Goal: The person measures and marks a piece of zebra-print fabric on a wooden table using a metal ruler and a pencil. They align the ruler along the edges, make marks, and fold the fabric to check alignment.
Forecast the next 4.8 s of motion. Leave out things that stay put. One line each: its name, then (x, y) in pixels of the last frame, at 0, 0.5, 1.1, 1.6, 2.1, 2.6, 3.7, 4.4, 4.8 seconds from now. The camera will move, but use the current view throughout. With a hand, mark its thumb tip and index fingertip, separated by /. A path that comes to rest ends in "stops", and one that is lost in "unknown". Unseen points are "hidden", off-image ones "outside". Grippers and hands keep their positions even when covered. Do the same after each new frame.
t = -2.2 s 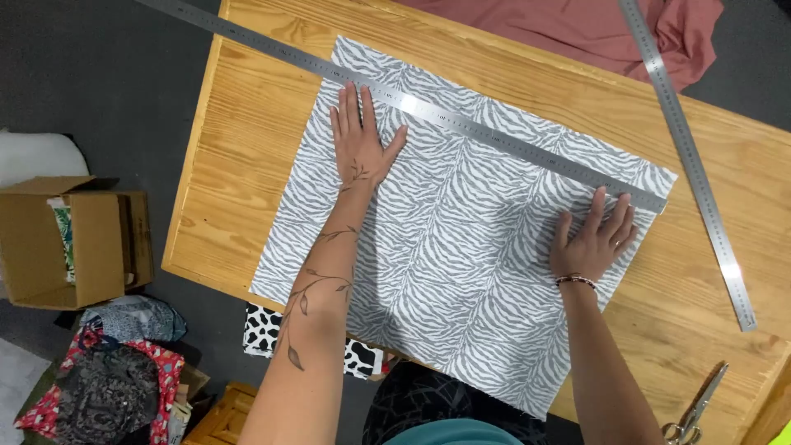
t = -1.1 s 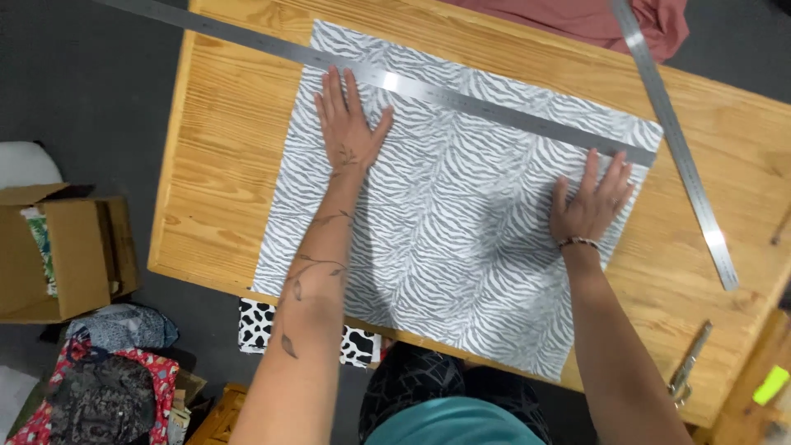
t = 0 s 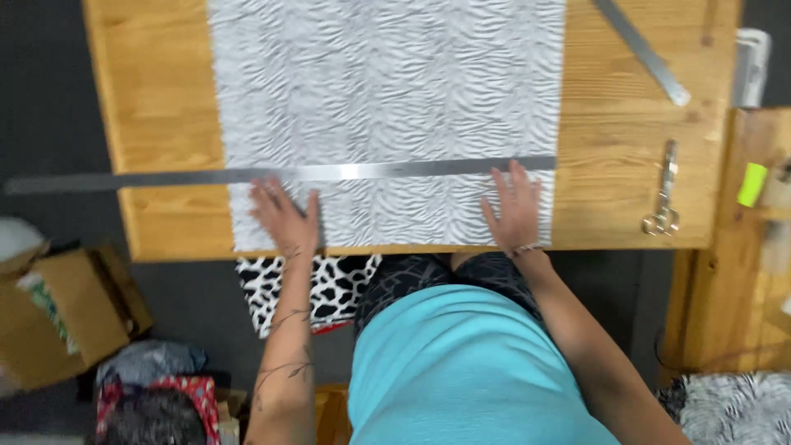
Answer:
long metal ruler: (284, 174) (274, 210) (265, 220) (264, 219) (264, 218) (260, 212) (262, 212) (307, 217) (304, 221)
left hand: (315, 195)/(271, 178) (317, 224)/(269, 215) (318, 230)/(266, 229) (317, 230)/(262, 230) (316, 230)/(262, 229) (305, 228)/(257, 224) (306, 223)/(263, 216) (341, 227)/(275, 216) (345, 228)/(276, 218)
right hand: (482, 197)/(493, 169) (483, 237)/(492, 211) (486, 246)/(501, 217) (486, 247)/(497, 220) (486, 246)/(498, 218) (490, 242)/(502, 213) (492, 236)/(500, 206) (492, 234)/(507, 210) (493, 235)/(507, 210)

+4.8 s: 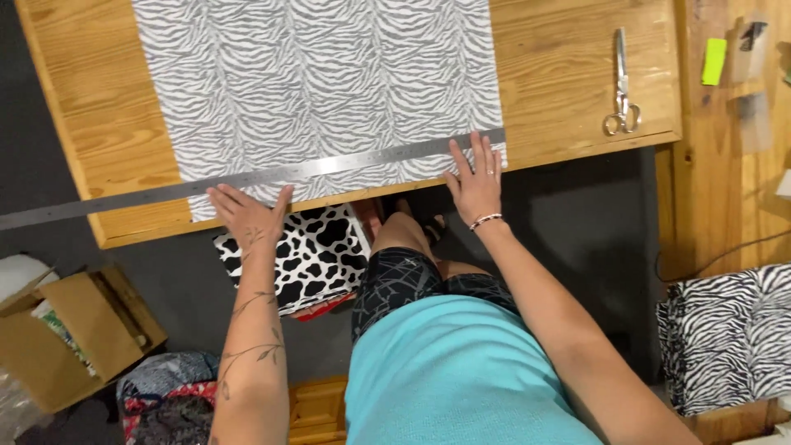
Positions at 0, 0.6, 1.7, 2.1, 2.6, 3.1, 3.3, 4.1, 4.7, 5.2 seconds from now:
long metal ruler: (243, 180) (244, 183) (246, 190) (249, 189) (253, 190) (269, 186) (266, 183) outside outside outside
left hand: (291, 186)/(221, 186) (289, 186)/(221, 187) (246, 199)/(196, 211) stops
right hand: (443, 172)/(451, 141) (446, 176)/(450, 144) (447, 173)/(454, 144) (434, 165)/(439, 137) (429, 163)/(438, 149) (429, 154)/(433, 153) (431, 151)/(433, 153) (525, 106)/(524, 119) (549, 113)/(546, 128) (554, 119)/(555, 131)

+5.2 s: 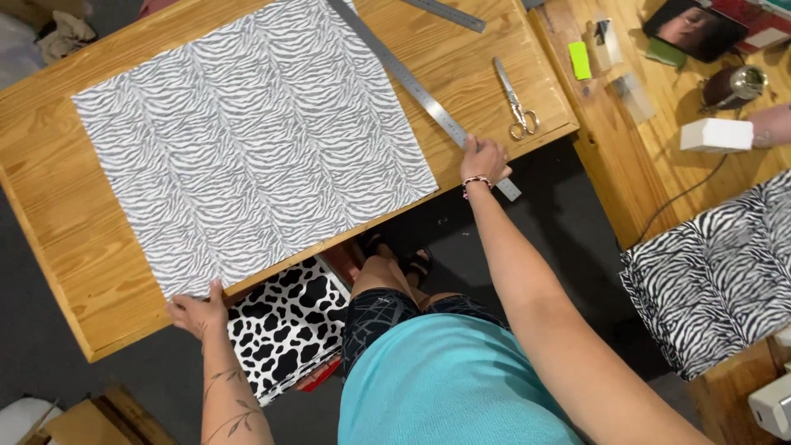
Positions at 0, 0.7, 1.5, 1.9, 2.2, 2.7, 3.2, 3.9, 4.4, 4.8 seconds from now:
long metal ruler: (373, 43) (391, 44) (369, 23) stops
zebra-print fabric piece: (257, 146) (257, 146) (251, 156) (256, 168) (276, 190) (274, 139) (280, 132) (259, 146) (278, 163) (278, 164)
left hand: (217, 280)/(175, 298) (218, 279)/(172, 298) (178, 299)/(170, 310) (174, 303)/(182, 312) (146, 314)/(155, 335) (112, 203)/(125, 184) (142, 175)/(153, 170) (132, 270)/(134, 256) (197, 314)/(204, 311) (205, 300)/(214, 305)
right hand: (469, 136)/(476, 146) (479, 139)/(486, 144) (411, 185)/(420, 161) (423, 173)/(415, 168) (463, 160)/(460, 160) (388, 42)/(387, 38) (362, 29)/(368, 23) (407, 82)/(423, 101) (436, 136)/(447, 136) (427, 160)/(447, 146)

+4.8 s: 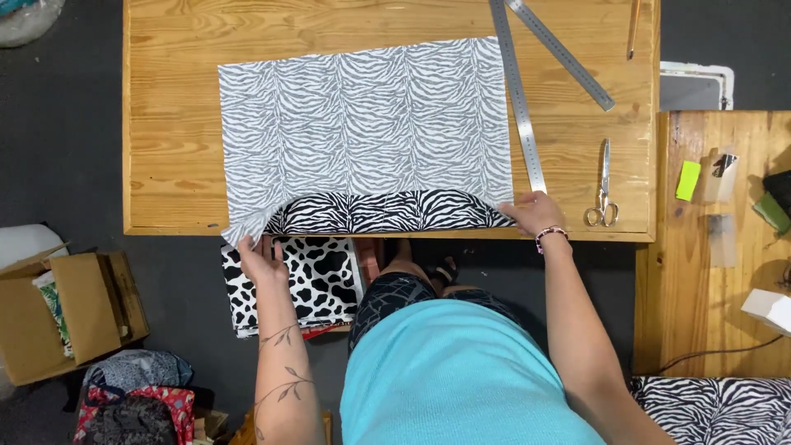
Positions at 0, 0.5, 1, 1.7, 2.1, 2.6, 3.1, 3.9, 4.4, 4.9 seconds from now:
zebra-print fabric piece: (367, 148) (359, 150) (331, 122) (384, 119) (402, 122) (400, 122) (406, 115) (341, 97) (308, 100) (304, 96)
left hand: (247, 234)/(250, 240) (252, 243)/(258, 224) (211, 198)/(211, 175) (451, 185)/(439, 187) (413, 137)/(397, 126) (403, 140)/(384, 111) (416, 121)/(411, 108) (279, 183)/(236, 153) (352, 168)/(305, 146) (380, 194)/(350, 150)
right hand: (500, 208)/(523, 203) (474, 185)/(500, 166) (463, 122)/(480, 101) (442, 148)/(452, 137) (450, 157)/(463, 150) (454, 153)/(466, 157) (439, 148)/(450, 135) (457, 8)/outside (485, 139)/(484, 128) (450, 177)/(449, 155)

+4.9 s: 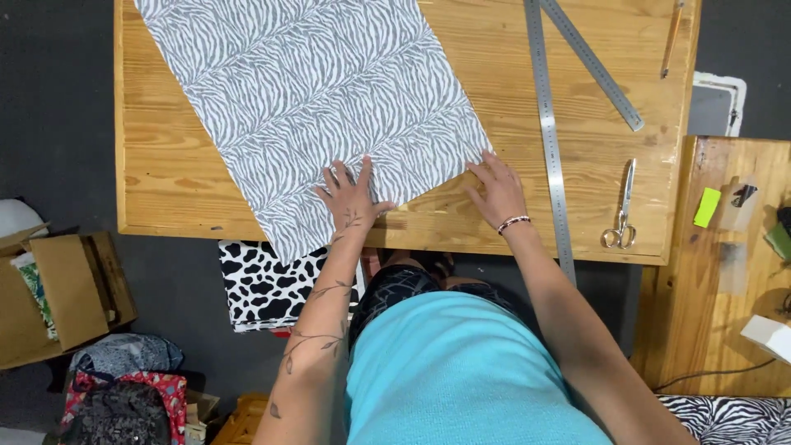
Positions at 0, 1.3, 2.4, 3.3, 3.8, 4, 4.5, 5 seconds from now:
long metal ruler: (544, 93) outside (290, 121) (269, 183) (271, 189) (272, 192) (283, 200) (288, 202)
zebra-print fabric piece: (315, 93) (351, 102) (381, 107) (389, 119) stops
left hand: (395, 205)/(364, 157) (440, 185)/(400, 142) (452, 212)/(430, 158) (362, 210)/(327, 187) (361, 211)/(324, 196) (357, 211)/(313, 193) stops
right hand: (467, 190)/(467, 167) (534, 139)/(554, 125) (383, 153)/(381, 132) (424, 215)/(428, 191) (483, 243)/(487, 221) (487, 233)/(488, 220) (479, 256)/(490, 232) (478, 257)/(495, 228)

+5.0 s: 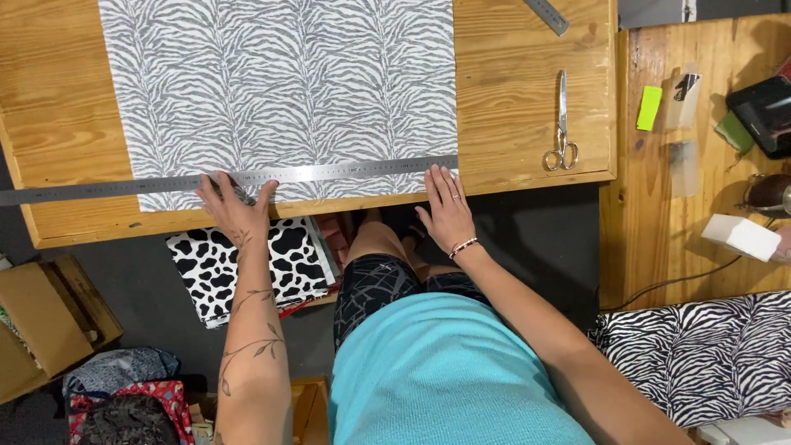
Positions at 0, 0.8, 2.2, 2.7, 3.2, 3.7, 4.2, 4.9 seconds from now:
long metal ruler: (189, 183) (180, 185) (161, 189) (175, 189) (187, 185) (200, 176) (145, 173) (171, 180)
orange pencil: outside outside outside outside outside outside outside (69, 138)
left hand: (274, 178)/(219, 171) (278, 177)/(213, 173) (239, 180)/(163, 184) (247, 184)/(162, 183) (242, 179)/(161, 180) (242, 175)/(168, 178) (241, 168)/(166, 173) (236, 178)/(170, 180)
right hand: (416, 207)/(426, 172) (423, 204)/(425, 172) (441, 204)/(430, 174) (468, 181)/(467, 163) (556, 87)/(559, 68) outside outside (90, 171)/(93, 167)

